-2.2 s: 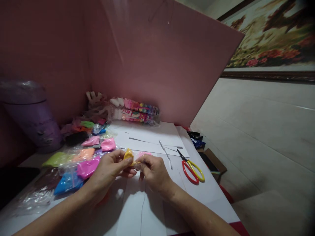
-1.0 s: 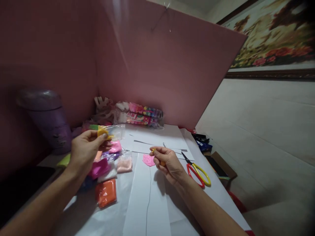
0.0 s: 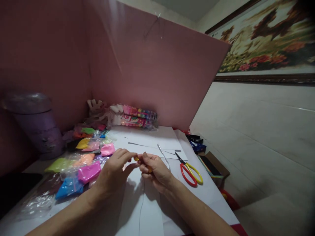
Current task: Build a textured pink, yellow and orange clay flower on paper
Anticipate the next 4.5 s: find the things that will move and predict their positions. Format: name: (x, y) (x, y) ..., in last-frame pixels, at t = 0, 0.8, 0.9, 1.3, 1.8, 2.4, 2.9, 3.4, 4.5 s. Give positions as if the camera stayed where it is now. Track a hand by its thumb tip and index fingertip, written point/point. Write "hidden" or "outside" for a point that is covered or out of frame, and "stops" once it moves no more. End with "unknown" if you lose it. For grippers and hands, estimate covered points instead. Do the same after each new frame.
small lump of yellow clay: (138, 160) (143, 170) (143, 172) (135, 162) (133, 162) (134, 163) (133, 163) (132, 166) (136, 161)
left hand: (137, 161)/(140, 159) (142, 173)/(145, 171) (143, 174)/(145, 171) (136, 164)/(138, 164) (134, 160)/(137, 163) (135, 164)/(134, 162) (135, 163)/(135, 164) (136, 166)/(138, 164) (126, 156)/(125, 154)
right hand: (144, 152)/(137, 158) (158, 145)/(135, 154) (158, 146)/(132, 155) (138, 158)/(141, 165) (139, 158)/(139, 157) (134, 169)/(134, 161) (136, 166)/(133, 163) (139, 172)/(131, 168) (137, 164)/(138, 160)

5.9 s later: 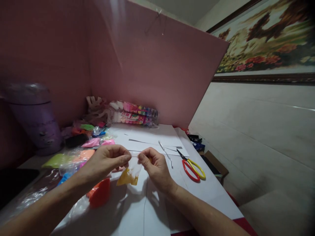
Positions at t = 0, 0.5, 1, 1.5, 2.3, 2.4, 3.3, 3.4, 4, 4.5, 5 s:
clear bag of yellow clay: (129, 174) (130, 174) (127, 177) (129, 170) (128, 173) (127, 173) (124, 172) (123, 174) (127, 173) (124, 174) (124, 176)
left hand: (135, 156)/(130, 161) (134, 157)/(130, 163) (135, 159)/(132, 164) (135, 158)/(133, 161) (136, 158)/(133, 162) (136, 158)/(132, 163) (134, 159)/(131, 160) (133, 158)/(131, 160) (136, 159)/(132, 164) (134, 159)/(131, 162) (134, 163)/(131, 164)
right hand: (139, 154)/(140, 160) (138, 156)/(139, 161) (135, 160)/(138, 164) (139, 157)/(141, 162) (137, 159)/(137, 161) (136, 160)/(137, 162) (138, 157)/(138, 162) (137, 159)/(137, 164) (137, 158)/(139, 164) stops

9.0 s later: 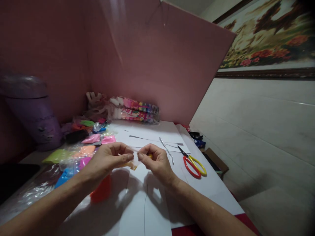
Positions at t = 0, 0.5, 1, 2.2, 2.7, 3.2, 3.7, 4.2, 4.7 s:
clear bag of yellow clay: (130, 165) (128, 165) (130, 165) (131, 165) (132, 164) (127, 167) (124, 172) (124, 178) (123, 177)
left hand: (135, 155)/(133, 155) (135, 155)/(132, 155) (136, 153)/(132, 157) (136, 153)/(133, 154) (136, 154)/(133, 153) (136, 153)/(133, 156) (136, 156)/(134, 162) (137, 164)/(133, 167) (135, 165)/(135, 165)
right hand: (137, 155)/(140, 156) (137, 155)/(140, 158) (138, 156)/(140, 158) (139, 154)/(141, 157) (140, 153)/(141, 155) (140, 152)/(140, 156) (138, 157)/(139, 162) (140, 162)/(139, 163) (141, 159)/(142, 162)

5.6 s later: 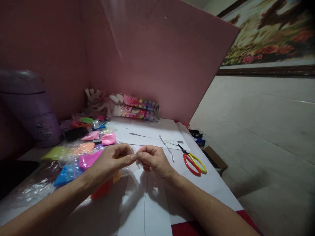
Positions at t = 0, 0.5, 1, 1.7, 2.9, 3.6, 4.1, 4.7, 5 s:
clear bag of yellow clay: (121, 173) (120, 169) (121, 168) (122, 166) (128, 170) (127, 172) (123, 169) (122, 161) (95, 137)
small lump of yellow clay: hidden hidden (148, 157) (148, 157) (148, 157) (148, 157) (148, 156) (146, 150) (145, 148)
left hand: (138, 156)/(133, 161) (137, 151)/(133, 157) (135, 150)/(133, 153) (134, 146)/(131, 149) (136, 150)/(133, 155) (136, 149)/(131, 154) (135, 149)/(129, 155) (131, 141)/(129, 149) (92, 119)/(93, 122)
right hand: (137, 155)/(139, 158) (136, 151)/(138, 160) (134, 156)/(137, 158) (134, 155)/(136, 157) (135, 154)/(136, 160) (135, 155)/(137, 160) (135, 153)/(138, 159) (138, 148)/(138, 150) (139, 149)/(140, 146)

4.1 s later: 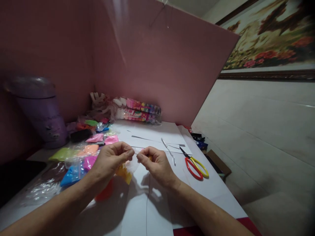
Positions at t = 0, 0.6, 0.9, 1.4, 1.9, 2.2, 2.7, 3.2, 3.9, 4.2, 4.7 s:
clear bag of yellow clay: (127, 171) (126, 163) (99, 139) (91, 140) stops
small lump of yellow clay: (151, 158) (149, 153) (148, 150) (143, 153) (134, 151) (138, 153) (137, 153) (135, 153) (140, 152) (139, 154) (137, 152)
left hand: (138, 151)/(132, 157) (134, 144)/(133, 151) (97, 122)/(98, 124) (140, 148)/(142, 149) (139, 153)/(138, 153) (141, 151)/(140, 154) (142, 152)/(141, 153) (138, 149)/(135, 150) (141, 152)/(140, 150) (140, 153)/(138, 154) (140, 155)/(139, 152)
right hand: (138, 155)/(140, 161) (141, 150)/(140, 152) (142, 151)/(143, 149) (139, 157)/(140, 150) (140, 156)/(139, 151) (140, 157)/(138, 154) (140, 157)/(135, 153) (137, 160)/(137, 149) (142, 154)/(141, 150) (139, 159)/(136, 154) (140, 154)/(139, 153)

